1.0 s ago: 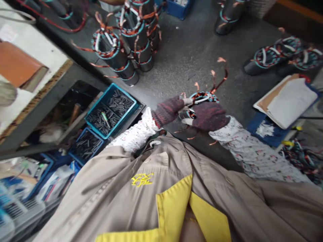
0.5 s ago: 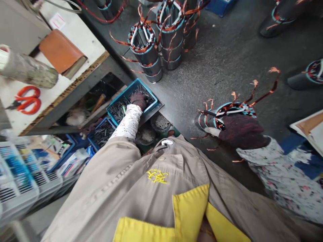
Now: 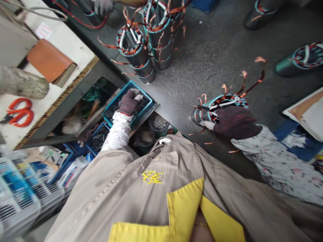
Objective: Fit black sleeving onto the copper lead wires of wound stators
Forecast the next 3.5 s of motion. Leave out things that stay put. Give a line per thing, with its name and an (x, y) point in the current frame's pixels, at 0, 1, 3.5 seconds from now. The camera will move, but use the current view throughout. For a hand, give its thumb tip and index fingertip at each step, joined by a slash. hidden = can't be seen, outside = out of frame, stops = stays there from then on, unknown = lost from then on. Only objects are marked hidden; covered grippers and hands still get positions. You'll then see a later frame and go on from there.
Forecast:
wound stator with copper leads: (226, 113) (221, 110) (228, 107)
left hand: (140, 97)/(140, 94) (191, 105)/(193, 105) (231, 100)/(233, 67)
right hand: (201, 121)/(207, 118) (202, 120)/(210, 113) (237, 99)/(243, 85)

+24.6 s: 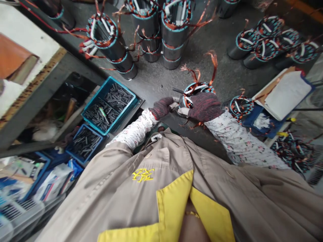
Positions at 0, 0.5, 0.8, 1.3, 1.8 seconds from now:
left hand: (182, 107)/(181, 106) (128, 100)/(129, 97) (126, 99)/(126, 96) (173, 105)/(170, 107) unknown
right hand: (180, 108)/(191, 104) (183, 111)/(192, 107) (183, 112)/(192, 106) (189, 113)/(190, 103) (185, 111)/(190, 104)

